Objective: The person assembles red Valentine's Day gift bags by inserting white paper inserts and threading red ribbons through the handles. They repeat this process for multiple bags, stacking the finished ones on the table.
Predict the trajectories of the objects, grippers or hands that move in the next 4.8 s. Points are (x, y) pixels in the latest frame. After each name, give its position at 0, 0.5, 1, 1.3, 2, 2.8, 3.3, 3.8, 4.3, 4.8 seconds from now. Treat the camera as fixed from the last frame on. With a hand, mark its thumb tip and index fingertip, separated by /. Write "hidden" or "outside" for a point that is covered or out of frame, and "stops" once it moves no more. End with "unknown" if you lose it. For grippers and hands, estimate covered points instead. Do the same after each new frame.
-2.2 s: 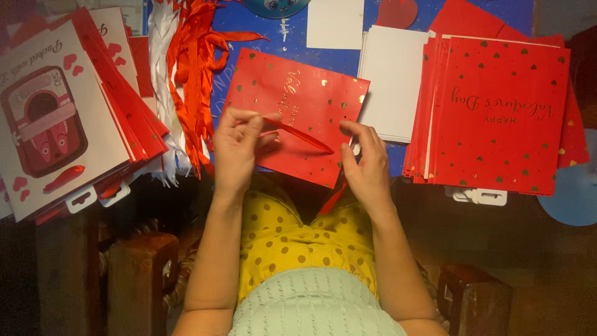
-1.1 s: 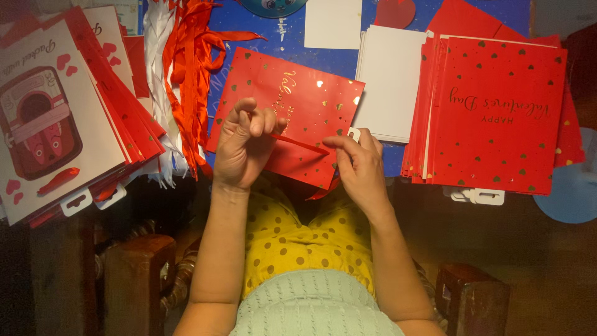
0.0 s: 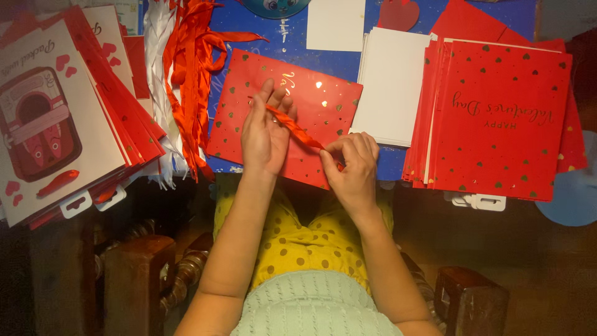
red ribbon: (295, 129) (293, 122) (299, 127) (314, 155) (316, 143) (319, 130) (331, 133) (368, 116) (372, 116) (333, 132)
left hand: (254, 94)/(271, 79) (271, 91)/(277, 86) (289, 91)/(284, 78) (320, 105)/(321, 95) (326, 122)/(326, 118) (298, 112)/(309, 100) (313, 124)/(326, 115) (326, 132)/(335, 122) (356, 162)/(335, 137) (329, 154)/(320, 136)
right hand: (322, 152)/(331, 153) (324, 157)/(329, 153) (321, 161)/(323, 156) (349, 153)/(352, 141) (350, 130)/(347, 115) (345, 127)/(351, 124) (390, 123)/(385, 119) (412, 124)/(409, 118) (415, 129)/(414, 121) (370, 147)/(363, 145)

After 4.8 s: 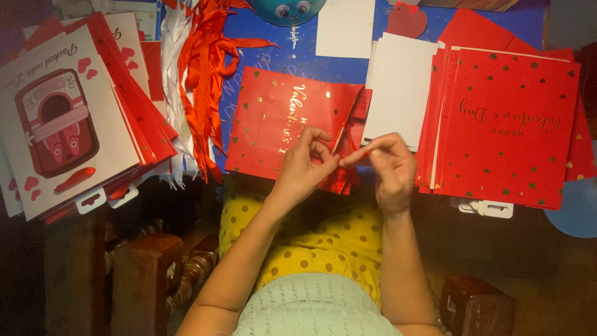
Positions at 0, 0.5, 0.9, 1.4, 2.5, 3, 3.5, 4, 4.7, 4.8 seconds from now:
red Valentine's gift bag: (297, 129) (308, 113) (301, 81) (298, 63) (321, 124) (331, 113) (308, 98) (94, 87) (92, 128) (84, 141)
red ribbon: (340, 136) (346, 140) (320, 129) (305, 116) (310, 130) (348, 167) (255, 168) (141, 169) (78, 189) (69, 192)
left hand: (336, 158)/(327, 140) (335, 180)/(347, 143) (318, 165)/(323, 132) (295, 146)/(294, 109) (271, 163)/(283, 134) (326, 191)/(338, 168) (310, 174)/(318, 158) (148, 162)/(142, 148) (192, 164)/(149, 134) (212, 167)/(181, 131)
right hand: (377, 151)/(370, 149) (338, 168)/(333, 170) (322, 162)/(317, 153) (318, 149)/(318, 117) (408, 217)/(392, 191) (383, 146)/(408, 108) (348, 166)/(368, 118) (189, 133)/(186, 86) (187, 139)/(170, 112) (210, 139)/(197, 109)

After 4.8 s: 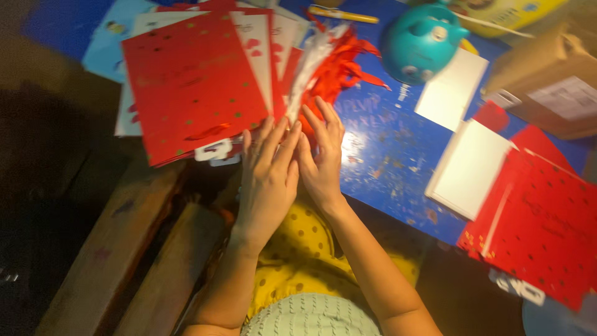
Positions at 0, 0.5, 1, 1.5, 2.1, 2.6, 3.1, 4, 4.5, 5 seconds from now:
red Valentine's gift bag: (547, 229) (547, 229) (547, 229) (547, 229) (528, 221) (528, 221) (552, 216) (391, 178) (389, 169) (389, 147)
left hand: (296, 161)/(296, 121) (383, 160)/(393, 122) (467, 218)/(493, 209) (463, 254)/(492, 233) (458, 257)/(478, 234) (473, 257)/(478, 241) (493, 239)/(500, 235) (381, 200)/(383, 180) (376, 217)/(399, 200) (372, 162)/(409, 138)
right hand: (299, 137)/(304, 109) (383, 174)/(397, 152) (483, 218)/(509, 207) (486, 246)/(509, 240) (534, 274)/(576, 280) (554, 289)/(584, 283) (497, 268)/(514, 260) (385, 173)/(376, 158) (393, 178)/(380, 162) (346, 190)/(345, 173)

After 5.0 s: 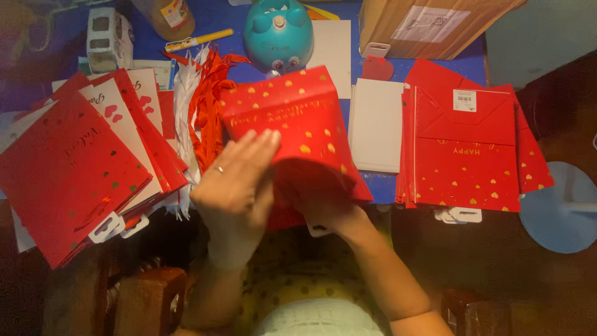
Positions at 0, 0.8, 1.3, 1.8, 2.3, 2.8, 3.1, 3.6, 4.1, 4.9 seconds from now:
red Valentine's gift bag: (294, 140) (261, 75) (261, 75) (261, 75) (261, 75) (275, 104) (295, 128) (327, 158) (325, 152) (328, 153)
white paper insert: (378, 124) (378, 124) (377, 119) (378, 113) (472, 56) (258, 44) (291, 136) (331, 168) (345, 177) (316, 155)
left hand: (262, 167)/(275, 134) (335, 151)/(344, 138) (339, 162)/(348, 145) (357, 144)/(351, 142) (284, 105)/(284, 93) (270, 116)/(270, 111) (274, 174)/(275, 170) (337, 221)/(332, 221) (331, 213)/(325, 215) (323, 208)/(319, 207)
right hand: (285, 193)/(278, 178) (370, 150)/(371, 136) (367, 154)/(367, 142) (370, 157)/(371, 139) (417, 106)/(419, 93) (314, 49)/(317, 51) (354, 109)/(346, 107) (345, 145)/(343, 141) (342, 157)/(338, 152) (318, 151)/(312, 146)

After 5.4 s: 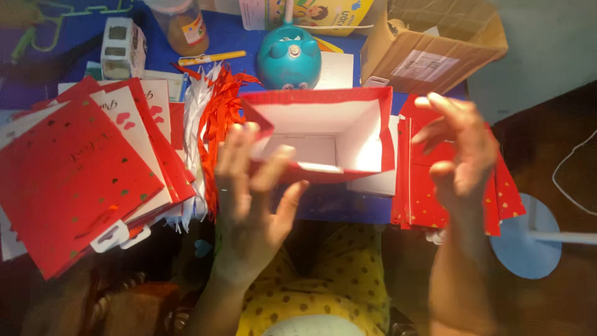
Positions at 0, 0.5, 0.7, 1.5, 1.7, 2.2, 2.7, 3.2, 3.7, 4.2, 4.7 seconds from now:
red Valentine's gift bag: (317, 135) (286, 127) (282, 128) (297, 143) (298, 146) (303, 169) (300, 178) stops
red ribbon: hidden hidden hidden hidden hidden hidden hidden (268, 176) (329, 180) (349, 182) (360, 214)
left hand: (300, 184)/(283, 153) (265, 147)/(203, 108) (262, 148)/(224, 117) (308, 184)/(296, 154) (315, 189)/(298, 156) (312, 221)/(320, 190) (222, 174)/(216, 137) (268, 170)/(254, 146) (327, 209)/(327, 190) (321, 224)/(327, 213) (334, 208)/(332, 193)
right hand: (424, 168)/(429, 92) (324, 181)/(359, 113) (304, 195)/(344, 123) (311, 173)/(315, 154) (313, 176)/(327, 147) (361, 161)/(358, 146) (301, 188)/(296, 184) (284, 210)/(282, 188) (342, 173)/(330, 169) (354, 169)/(345, 163) (391, 168)/(384, 165)

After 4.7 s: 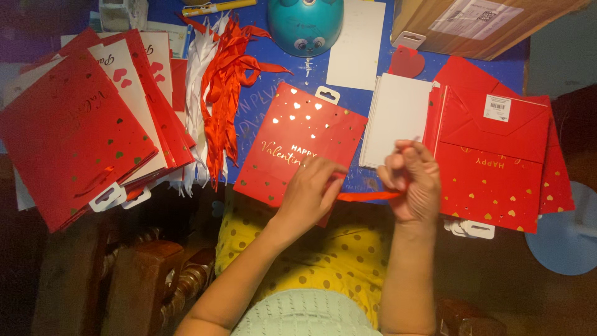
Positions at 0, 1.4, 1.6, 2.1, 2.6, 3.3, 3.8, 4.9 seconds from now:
red Valentine's gift bag: (300, 154) (282, 156) (283, 155) (283, 154) (285, 154) (295, 162) (292, 162) (288, 160)
red ribbon: (368, 196) (307, 221) (330, 190) hidden hidden (319, 165) (313, 160) (324, 177)
left hand: (342, 187)/(342, 171) (328, 176)/(316, 171) (322, 180)/(316, 168) (319, 182)/(319, 169) (319, 176)/(321, 169) (292, 156)/(292, 155) (282, 144)/(284, 141) (324, 145)/(323, 141)
right hand: (410, 149)/(403, 145) (324, 212)/(329, 206) (338, 198)/(337, 192) (333, 174)/(335, 173) (327, 175)/(330, 171) (349, 178)/(347, 173) (351, 185)/(339, 170) (341, 153)/(335, 139)

